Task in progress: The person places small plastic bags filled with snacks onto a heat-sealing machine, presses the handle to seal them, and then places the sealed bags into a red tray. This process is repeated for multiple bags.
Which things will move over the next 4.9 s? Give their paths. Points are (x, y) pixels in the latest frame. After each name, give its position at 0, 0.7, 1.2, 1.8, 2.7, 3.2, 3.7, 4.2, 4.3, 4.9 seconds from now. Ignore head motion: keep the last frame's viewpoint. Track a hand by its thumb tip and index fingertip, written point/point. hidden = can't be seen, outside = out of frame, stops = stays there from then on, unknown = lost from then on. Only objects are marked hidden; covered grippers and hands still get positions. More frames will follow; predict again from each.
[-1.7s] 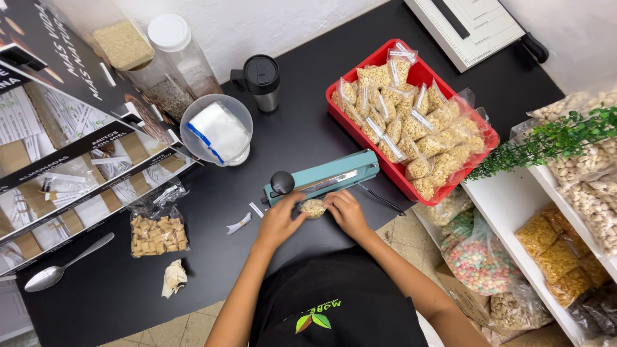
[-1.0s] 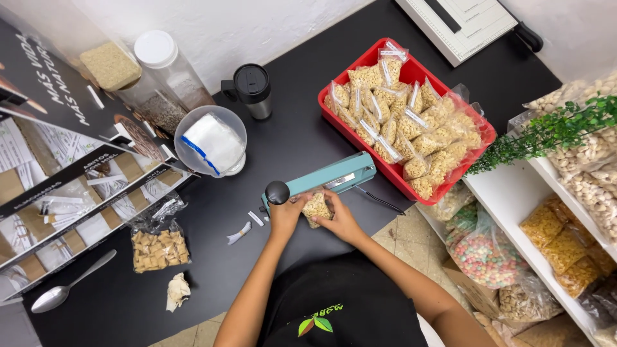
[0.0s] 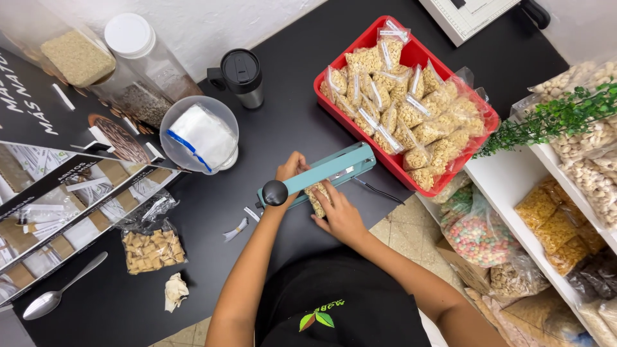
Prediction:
left hand: (312, 176)/(304, 167) (314, 179)/(318, 168) (313, 177)/(319, 169) (297, 186)/(309, 165) (307, 201)/(325, 163) (295, 207)/(311, 183) (313, 191)/(323, 168) (310, 186)/(319, 161) (315, 186)/(327, 163) (305, 161)/(312, 147)
right hand: (312, 215)/(313, 188) (318, 215)/(318, 187) (320, 216)/(326, 188) stops

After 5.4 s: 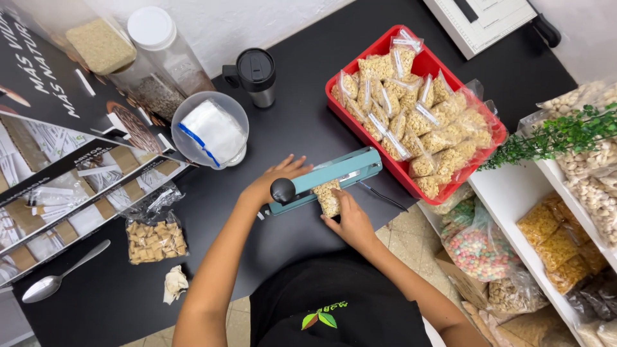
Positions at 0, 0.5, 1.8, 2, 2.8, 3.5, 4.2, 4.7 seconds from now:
left hand: (305, 192)/(311, 168) (300, 196)/(302, 169) (325, 174)/(323, 167) (328, 164)/(321, 167) (308, 190)/(323, 177) (323, 186)/(339, 164) (324, 183)/(332, 158) (329, 175)/(329, 146)

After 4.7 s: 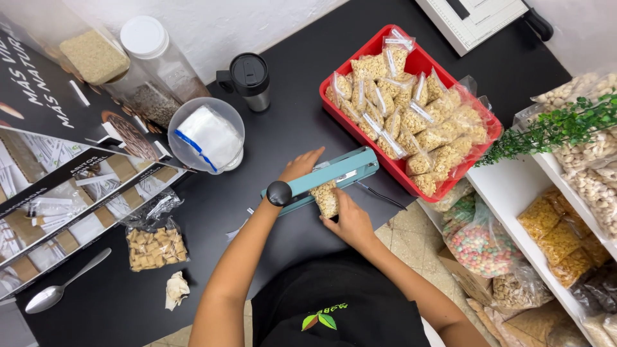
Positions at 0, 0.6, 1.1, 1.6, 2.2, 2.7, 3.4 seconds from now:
left hand: (325, 176)/(325, 147) (325, 164)/(312, 165) (305, 175)/(296, 167) (288, 170)/(278, 167) (297, 183)/(281, 165) (287, 186)/(283, 172) (278, 185)/(284, 174)

